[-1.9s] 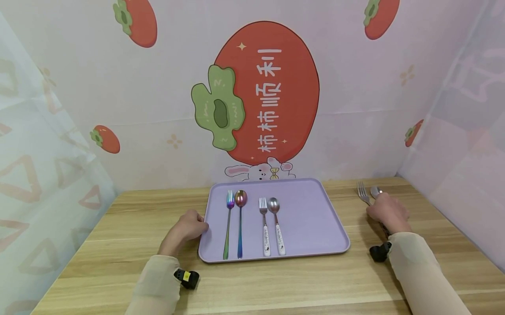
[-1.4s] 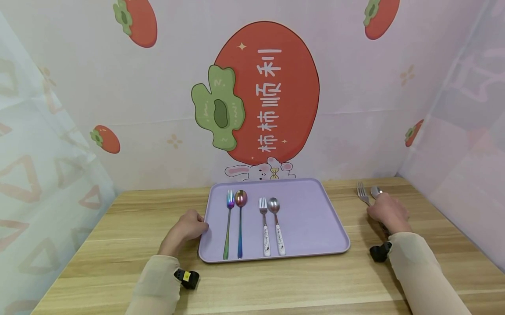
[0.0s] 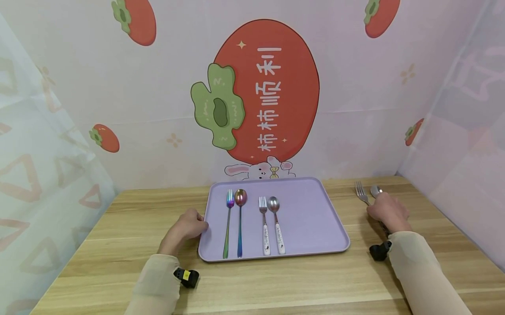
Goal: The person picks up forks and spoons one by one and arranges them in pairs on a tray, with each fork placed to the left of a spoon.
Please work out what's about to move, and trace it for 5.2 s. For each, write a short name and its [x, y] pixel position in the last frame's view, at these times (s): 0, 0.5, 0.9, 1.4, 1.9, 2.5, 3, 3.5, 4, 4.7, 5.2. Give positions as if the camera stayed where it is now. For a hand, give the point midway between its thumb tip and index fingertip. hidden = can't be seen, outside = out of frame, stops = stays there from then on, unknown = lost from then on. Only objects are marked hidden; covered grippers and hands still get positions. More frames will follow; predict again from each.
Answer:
silver fork with ornate handle: [372, 209] [371, 207] [371, 208] [371, 208] [372, 208] [371, 208] [368, 204] [361, 198] [351, 192] [335, 188] [323, 188]
right hand: [375, 212] [373, 212] [372, 212] [371, 213] [371, 214] [372, 210] [371, 207] [359, 202] [345, 193] [329, 188] [318, 191]

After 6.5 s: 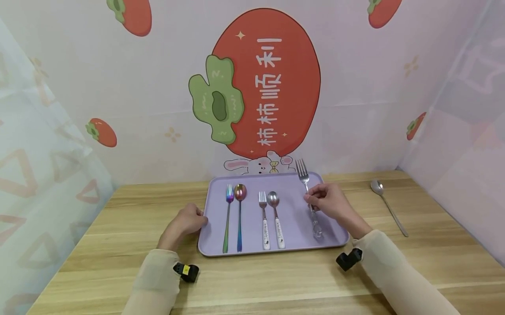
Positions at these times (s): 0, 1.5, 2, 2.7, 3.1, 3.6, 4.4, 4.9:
silver fork with ornate handle: [309, 198] [301, 210] stops
right hand: [302, 198] [296, 211] [296, 213] stops

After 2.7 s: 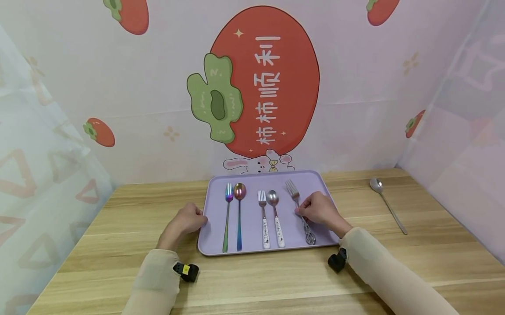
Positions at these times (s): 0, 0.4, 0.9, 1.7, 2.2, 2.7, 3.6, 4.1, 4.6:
right hand: [296, 214] [296, 215] [295, 214] [296, 215] [295, 216] [296, 216] [296, 216] [297, 210] [304, 205]

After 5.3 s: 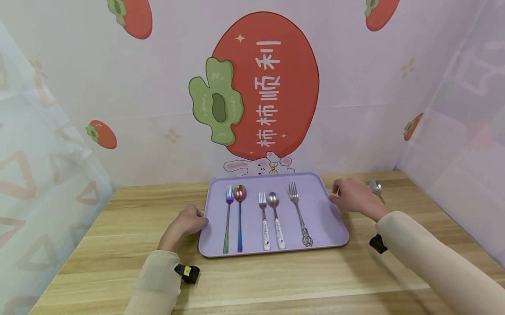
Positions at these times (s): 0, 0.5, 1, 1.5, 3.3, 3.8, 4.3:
long plain silver spoon: [387, 208] [387, 208] [387, 208] [388, 208] [384, 207] [383, 205] [376, 199]
right hand: [330, 197] [352, 197] [371, 196] [376, 201] [378, 203] [375, 199] [367, 190]

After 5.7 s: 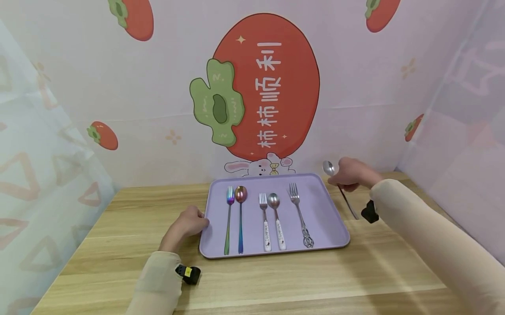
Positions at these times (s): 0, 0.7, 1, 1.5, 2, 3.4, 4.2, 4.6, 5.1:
long plain silver spoon: [341, 190] [320, 195] [319, 198] [319, 205] [318, 209] [316, 213] stops
right hand: [335, 185] [312, 188] [310, 190] [310, 197] [311, 201] [312, 205] [309, 210] stops

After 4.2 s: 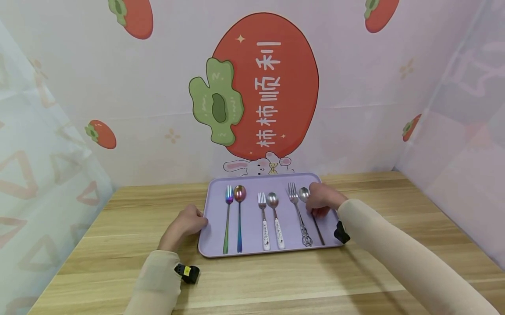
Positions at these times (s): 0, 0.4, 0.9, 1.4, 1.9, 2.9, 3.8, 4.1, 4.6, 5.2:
right hand: [308, 209] [307, 209] [307, 209] [308, 210] [308, 210] [309, 210] [325, 203] [327, 206] [330, 211] [331, 214]

